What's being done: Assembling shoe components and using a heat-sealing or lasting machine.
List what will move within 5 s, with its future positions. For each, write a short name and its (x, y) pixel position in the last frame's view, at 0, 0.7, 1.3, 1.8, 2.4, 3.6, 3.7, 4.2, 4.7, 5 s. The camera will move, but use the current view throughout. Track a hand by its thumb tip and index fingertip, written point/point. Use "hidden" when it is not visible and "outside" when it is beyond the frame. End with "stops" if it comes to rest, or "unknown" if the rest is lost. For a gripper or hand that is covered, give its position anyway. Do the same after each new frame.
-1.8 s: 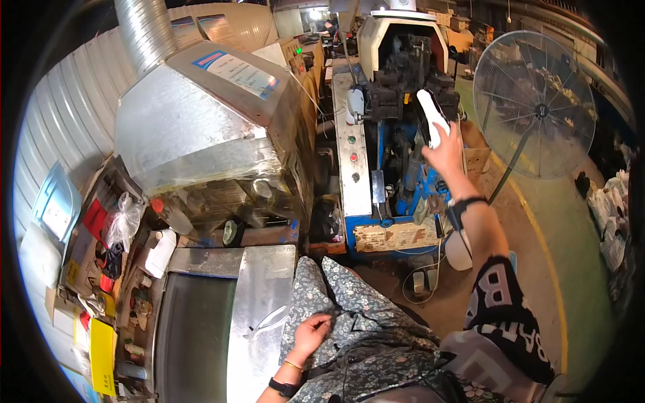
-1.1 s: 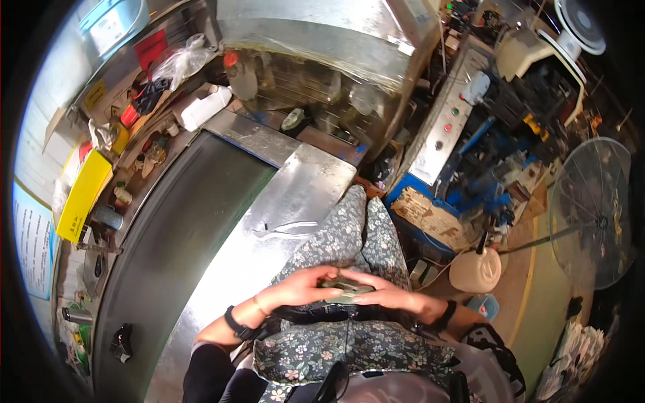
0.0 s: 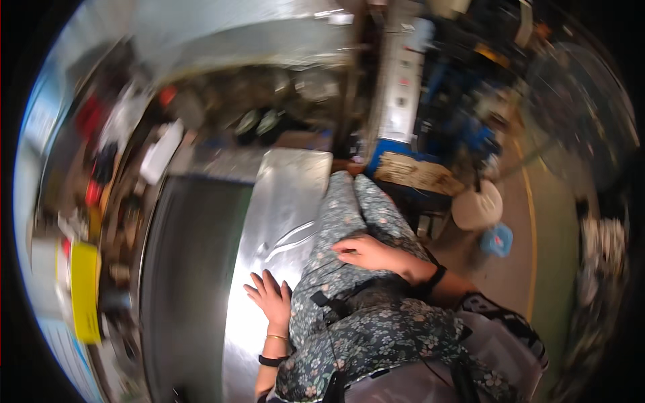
left hand: (284, 285)/(265, 273) (283, 270)/(270, 259) (272, 279)/(259, 267) (281, 280)/(268, 266) (283, 277)/(271, 262) (287, 265)/(274, 251) (282, 269)/(269, 256) (280, 278)/(267, 266) stops

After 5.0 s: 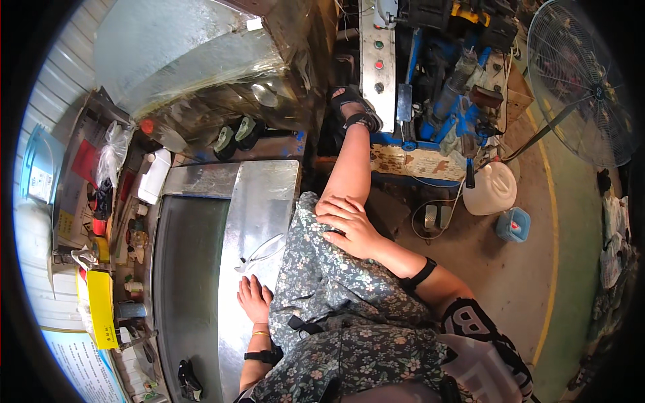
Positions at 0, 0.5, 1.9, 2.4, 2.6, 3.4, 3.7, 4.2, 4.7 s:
black shoe on last with white insole: (190, 380) (190, 380) (190, 380) (175, 377) (157, 382) (349, 266) (349, 255) (337, 266) (336, 274)
left hand: (264, 288)/(252, 277) (265, 288)/(253, 276) (191, 347)/(178, 348) (195, 366)/(200, 362) (201, 344)/(208, 339) (318, 219)/(332, 219) (305, 232)/(289, 217) (303, 245)/(295, 227) (302, 247)/(297, 232)
right hand: (327, 236)/(321, 220) (328, 233)/(322, 219) (332, 229)/(326, 212) (322, 231)/(315, 215) (292, 229)/(284, 211) (326, 252)/(319, 229) (306, 232)/(298, 217) (346, 257)/(332, 253) (315, 246)/(321, 254)

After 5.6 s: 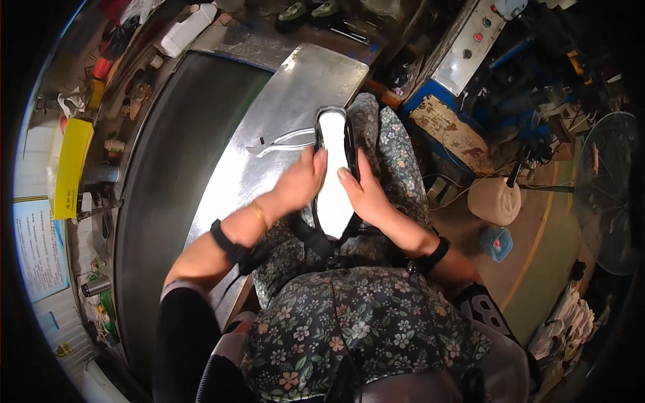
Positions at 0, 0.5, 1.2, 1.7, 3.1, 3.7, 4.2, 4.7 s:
black shoe on last with white insole: (335, 173) (347, 223) (369, 227) (374, 217) (370, 230) (369, 227) (361, 233) (360, 217)
metal lasting pliers: (280, 143) (280, 143) (280, 143) (280, 143) (415, 212) (408, 223) (421, 234) (408, 200)
left hand: (322, 157)/(311, 154) (316, 174)/(329, 161) (376, 222)/(381, 211) (377, 216)/(379, 209) (383, 224)/(387, 206) (395, 206)/(396, 217) (389, 223)/(389, 209) (356, 238)/(370, 200)
right hand: (341, 172)/(354, 145) (369, 235)/(348, 187) (385, 213)/(386, 204) (365, 168)/(364, 162) (426, 234)/(435, 230) (411, 241)/(418, 233) (419, 260)/(426, 263) (406, 220)/(416, 225)

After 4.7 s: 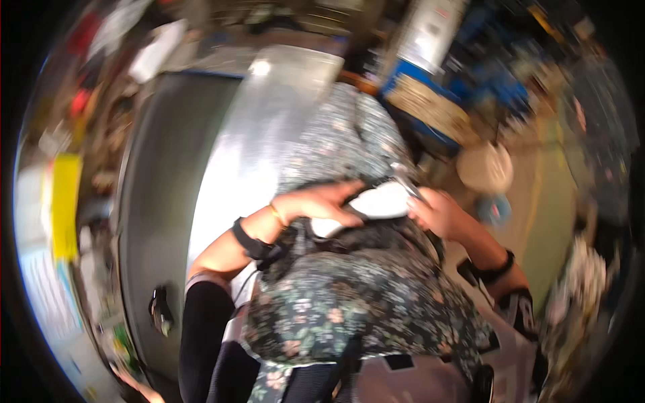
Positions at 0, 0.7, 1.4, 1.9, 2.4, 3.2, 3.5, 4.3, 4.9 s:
black shoe on last with white insole: (363, 207) (342, 227) (334, 186) (272, 214) (314, 194) (575, 80) (581, 78) (577, 72) (565, 48)
metal lasting pliers: (407, 183) (271, 140) stops
left hand: (362, 226)/(371, 188) (344, 220)/(338, 180) (336, 116)/(341, 118) (239, 160)/(251, 158) (287, 152)/(288, 141) (341, 182)/(340, 179) (342, 178)/(341, 175) (343, 176)/(341, 174) (329, 171)/(333, 173)
right hand: (408, 203)/(418, 207) (389, 157)/(389, 154) (338, 103)/(338, 110) (305, 200)/(287, 166) (370, 176)/(348, 140) (561, 82)/(569, 76) (562, 83)/(570, 78) (542, 78)/(556, 66) (542, 58)/(554, 49)

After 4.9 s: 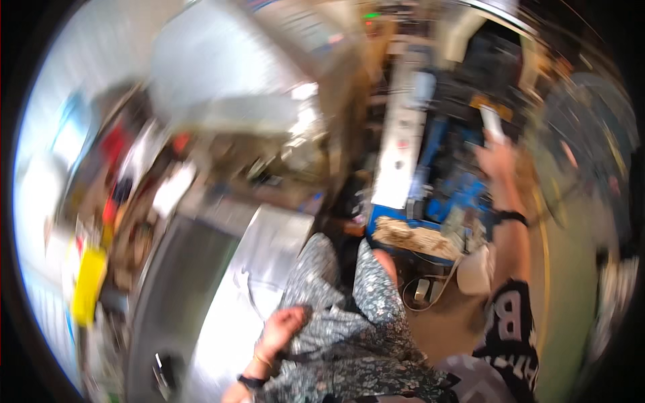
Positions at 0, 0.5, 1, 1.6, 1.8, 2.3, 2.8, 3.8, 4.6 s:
black shoe on last with white insole: (492, 127) hidden hidden (507, 140) stops
black shoe on last with white insole: (165, 375) (165, 376) (169, 346) (299, 331) (314, 337) (310, 310) (316, 321) (303, 311) (278, 306)
left hand: (301, 316)/(304, 317) (177, 371)/(175, 379) (184, 348)/(182, 349) (276, 282)/(294, 279) (306, 284)/(318, 289) (301, 276)/(299, 261) (313, 290)/(309, 274) (272, 274)/(287, 305) (275, 332)/(283, 316)
right hand: (481, 148)/(490, 129) (485, 129)/(485, 113) (417, 279)/(418, 271) (286, 315)/(285, 293) (303, 322)/(302, 304) (325, 289)/(318, 291) (317, 305)/(327, 304) (320, 271)/(316, 282) (325, 234)/(324, 234)

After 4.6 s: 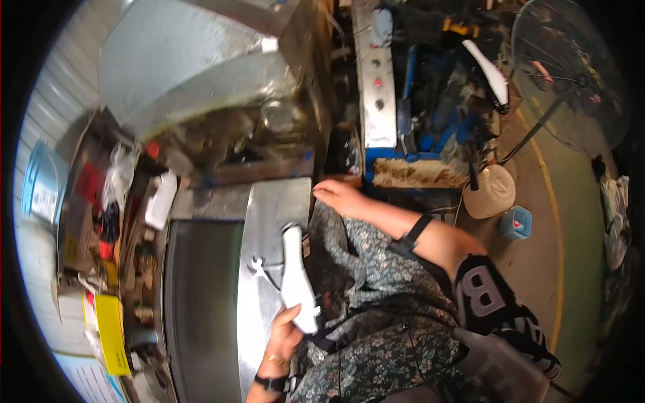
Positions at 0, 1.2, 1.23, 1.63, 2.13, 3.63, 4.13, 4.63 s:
black shoe on last with white insole: (487, 76) (341, 300) (336, 300) (285, 166) (277, 146) (277, 146) hidden hidden
black shoe on last with white insole: (298, 280) (250, 301) (250, 301) (248, 290) (320, 203) (464, 40) (469, 38) (475, 36)
black shoe on last with white insole: outside outside outside outside outside outside (213, 401) hidden
left hand: (305, 309)/(306, 289) (340, 307)/(325, 290) (327, 304)/(311, 288) (255, 286)/(232, 283) (307, 265)/(299, 244) (279, 318)/(271, 310) outside (198, 355)/(186, 356)
right hand: (321, 190)/(320, 190) (364, 311)/(343, 293) (363, 302)/(345, 287) (290, 176)/(291, 161) (359, 229)/(347, 190) (452, 64)/(453, 48) (434, 85)/(430, 75) (344, 232)/(340, 227)

